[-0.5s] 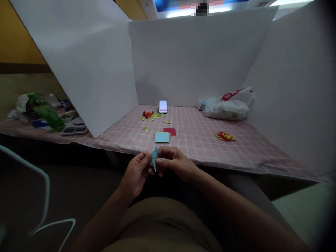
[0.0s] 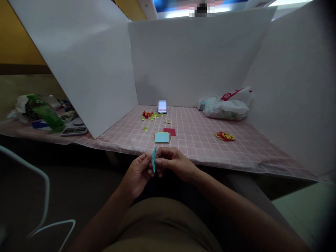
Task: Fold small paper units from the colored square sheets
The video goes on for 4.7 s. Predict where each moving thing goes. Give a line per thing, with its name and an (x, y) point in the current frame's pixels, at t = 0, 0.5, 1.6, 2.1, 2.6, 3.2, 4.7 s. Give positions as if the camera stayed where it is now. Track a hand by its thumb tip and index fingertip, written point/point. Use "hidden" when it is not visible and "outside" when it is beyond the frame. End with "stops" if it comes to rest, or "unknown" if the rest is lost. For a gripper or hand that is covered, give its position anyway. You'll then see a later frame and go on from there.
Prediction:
folded light blue paper: (154, 160) (154, 159) (157, 158) (159, 157) (158, 155) (161, 159) (159, 164)
left hand: (154, 156)/(155, 162) (153, 156)/(154, 162) (152, 154)/(152, 161) (155, 157)/(156, 153) (157, 159)/(158, 149) (156, 161)/(159, 160) (157, 157)/(157, 161)
right hand: (154, 161)/(154, 163) (154, 162)/(154, 164) (156, 160)/(158, 163) (162, 160)/(160, 161) (164, 157)/(158, 158) (166, 159)/(161, 155) (161, 160)/(153, 158)

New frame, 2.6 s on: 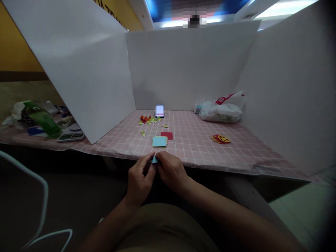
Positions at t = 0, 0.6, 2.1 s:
folded light blue paper: (155, 160) (157, 164) (155, 169)
left hand: (154, 164)/(155, 154) (153, 166)/(155, 165) (153, 162)/(154, 166)

